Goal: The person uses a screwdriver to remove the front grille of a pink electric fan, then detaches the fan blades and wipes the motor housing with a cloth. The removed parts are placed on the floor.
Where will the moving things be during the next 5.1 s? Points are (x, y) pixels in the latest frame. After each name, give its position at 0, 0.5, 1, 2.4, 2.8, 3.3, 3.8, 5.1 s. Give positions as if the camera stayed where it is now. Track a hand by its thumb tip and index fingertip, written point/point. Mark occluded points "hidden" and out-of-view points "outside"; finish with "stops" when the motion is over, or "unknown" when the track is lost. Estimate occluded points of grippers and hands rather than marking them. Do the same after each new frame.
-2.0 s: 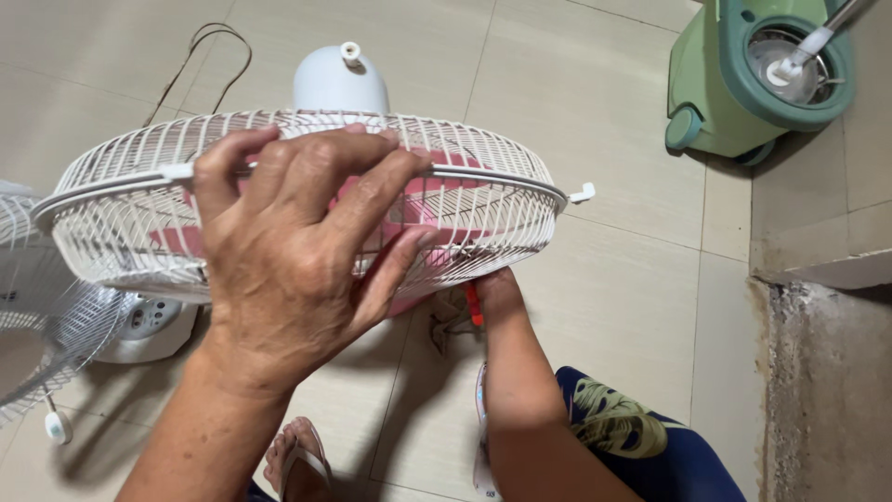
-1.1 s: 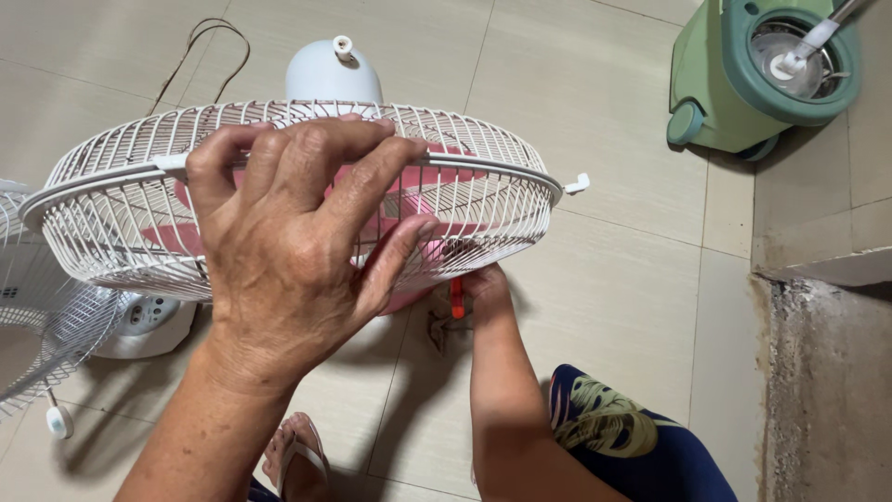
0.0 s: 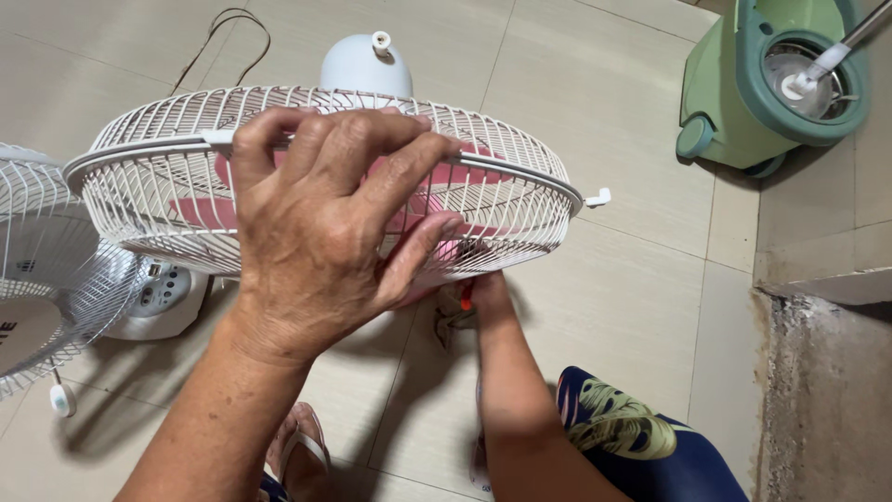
orange-handled screwdriver: (467, 290) (458, 298) (451, 299) (470, 293) (454, 299) (454, 296) (444, 299) (442, 294)
left hand: (460, 216)/(446, 140) (441, 216)/(422, 144) (444, 215)/(428, 146) (447, 209)/(429, 141) (449, 215)/(434, 144) (450, 211)/(432, 138) (450, 206)/(436, 137) (476, 209)/(460, 140)
right hand: (482, 240)/(458, 246) (464, 245)/(455, 256) (471, 242)/(454, 250) (474, 244)/(464, 241) (466, 236)/(450, 252) (470, 228)/(452, 244) (457, 263)/(447, 268) (479, 233)/(459, 216)

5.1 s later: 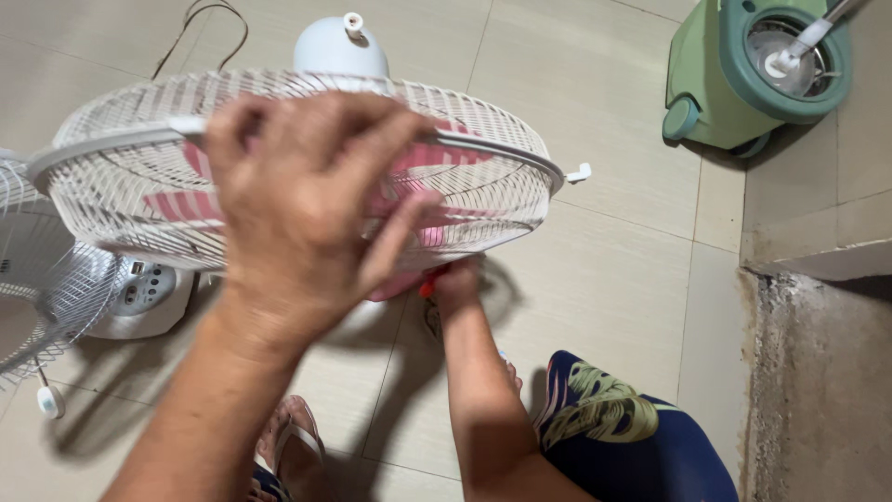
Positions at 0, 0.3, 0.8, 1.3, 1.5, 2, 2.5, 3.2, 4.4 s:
pink electric fan: (334, 184) (331, 177) (331, 173) (334, 174) (326, 182) (327, 196) (390, 159) (391, 160) (397, 161)
white front fan grille: (318, 212) (310, 201) (304, 195) (301, 197) (285, 211) (311, 249) (402, 183) (397, 193) (416, 184)
orange-handled screwdriver: (431, 283) (456, 273) (443, 278) (436, 277) (434, 280) (455, 289) (582, 221) (567, 215) (612, 193)
left hand: (448, 186)/(427, 114) (425, 185)/(408, 116) (416, 193)/(392, 117) (414, 197)/(389, 120) (415, 194)/(400, 124) (438, 211)/(426, 121) (140, 173)/(53, 143) (162, 171)/(141, 130) (238, 261)/(259, 251)
right hand: (466, 220)/(445, 203) (476, 227)/(460, 218) (467, 188)/(447, 175) (466, 180)/(445, 164) (463, 173)/(441, 156) (463, 185)/(431, 164) (557, 184)/(541, 184) (577, 160)/(568, 159) (630, 91)/(625, 79)

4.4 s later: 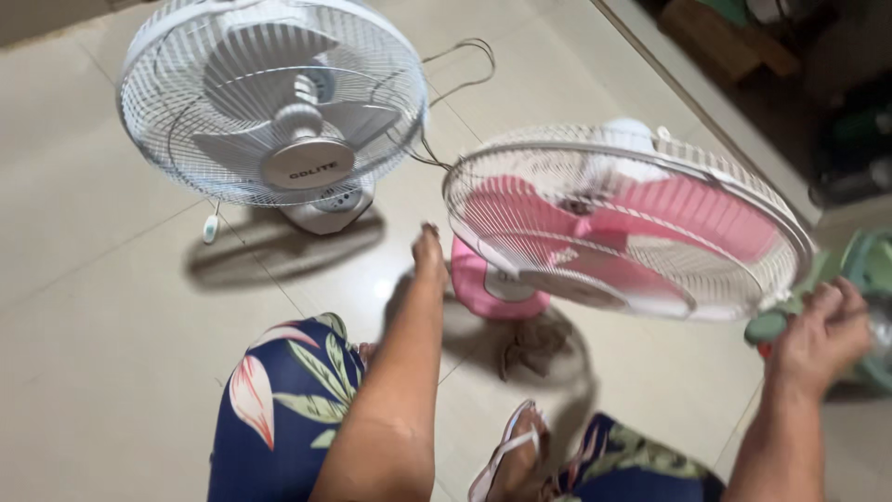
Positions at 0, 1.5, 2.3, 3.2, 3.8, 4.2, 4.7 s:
pink electric fan: (585, 226) (612, 238) (581, 247) (583, 236) stops
white front fan grille: (606, 251) (640, 268) (613, 269) (631, 257) (629, 253) stops
orange-handled screwdriver: (767, 347) (772, 335) (625, 238) (473, 228) (473, 238) (457, 218) (464, 221)
left hand: (424, 217)/(439, 219) (460, 226)/(467, 228) (461, 193)/(460, 190) (446, 197)/(449, 193) (446, 195)/(448, 192) (445, 199)/(447, 197) (447, 200)/(449, 200)
right hand: (830, 290)/(826, 280) (809, 283)/(829, 267) (660, 261)/(640, 224) (468, 238)/(472, 247) (474, 235)/(457, 245) (471, 216)/(437, 232) (481, 222)/(456, 251)

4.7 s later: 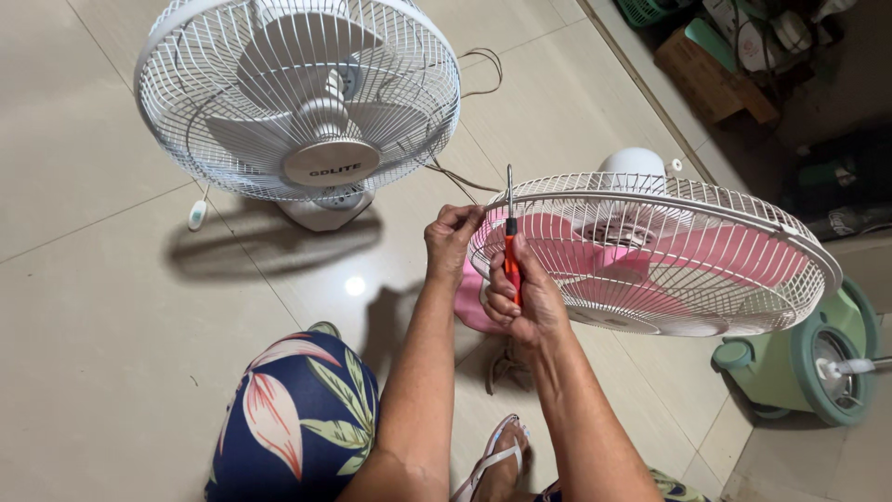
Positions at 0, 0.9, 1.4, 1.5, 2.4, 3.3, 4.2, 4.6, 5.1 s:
orange-handled screwdriver: (511, 234) (523, 218) (493, 202) (459, 200) (488, 207) (618, 168) (552, 171) (577, 146) (548, 143)
left hand: (480, 210)/(482, 210) (486, 205)/(486, 204) (445, 211)/(457, 192) (425, 213)/(431, 200) (480, 221)/(482, 210) (497, 205)/(496, 201) (500, 197)/(498, 200) stops
right hand: (528, 236)/(500, 262) (532, 259)/(542, 215) (471, 202)/(452, 213) (458, 182)/(430, 193) (486, 202)/(458, 215) (629, 185)/(625, 161) (548, 164)/(564, 162) (575, 155)/(577, 136) (559, 158)/(548, 133)

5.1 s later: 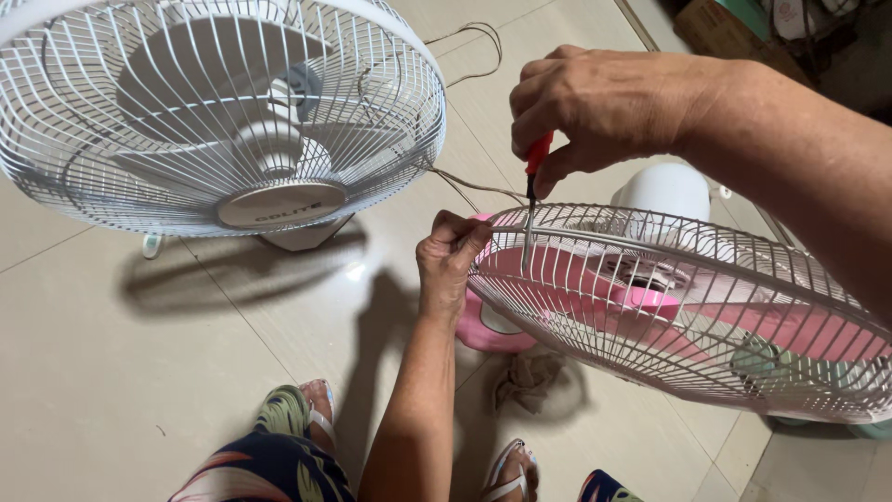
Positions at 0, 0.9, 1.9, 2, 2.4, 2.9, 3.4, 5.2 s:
pink electric fan: (641, 296) (633, 297) (628, 296) (624, 296) (605, 292) (561, 293) (621, 305) (611, 297)
white front fan grille: (676, 335) (670, 336) (659, 330) (659, 332) (638, 331) (607, 342) (653, 345) (639, 320)
orange-handled screwdriver: (534, 174) (538, 202) (586, 231) (586, 230) (561, 248) (509, 247) hidden hidden
left hand: (487, 228)/(484, 232) (485, 224)/(482, 226) (486, 222)/(483, 223) (487, 224)/(483, 225) (480, 222)/(478, 222) (479, 223)/(477, 223) (485, 228)/(481, 231) (461, 217)/(461, 209)
right hand: (548, 194)/(534, 160) (550, 211)/(563, 178) (635, 249)/(632, 216) (654, 249)/(648, 220) (627, 276)/(625, 243) (598, 263)/(616, 267) (494, 188)/(521, 205) unknown

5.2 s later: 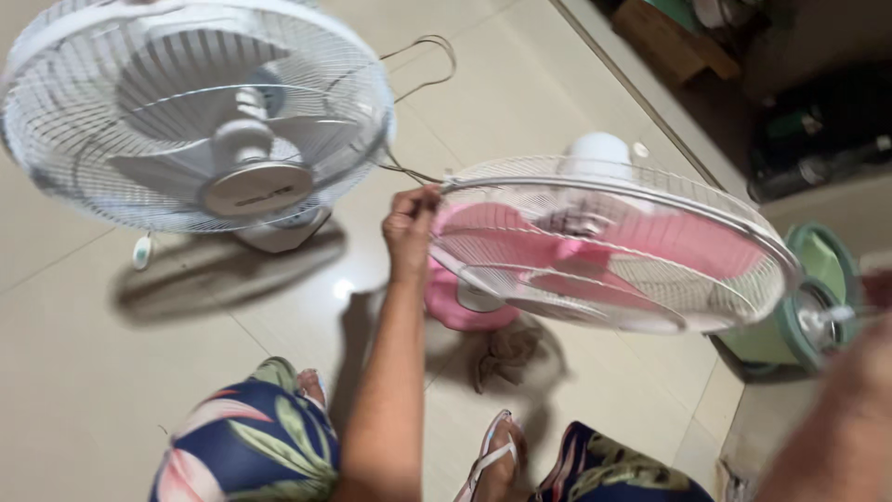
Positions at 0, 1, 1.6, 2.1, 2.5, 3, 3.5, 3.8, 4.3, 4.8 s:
pink electric fan: (564, 251) (572, 250) (568, 260) (568, 260) (568, 260) (585, 269) (605, 278) (599, 282) (561, 257) (558, 243)
white front fan grille: (592, 272) (562, 267) (526, 315) (618, 394) (669, 444) (603, 414) (597, 406) stops
orange-handled screwdriver: hidden outside (797, 366) (834, 400) (815, 448) outside (632, 464) (617, 448) stops
left hand: (431, 195)/(431, 189) (401, 189)/(405, 177) (382, 258)/(396, 250) (490, 328)/(494, 334) (576, 365)/(571, 354) unknown

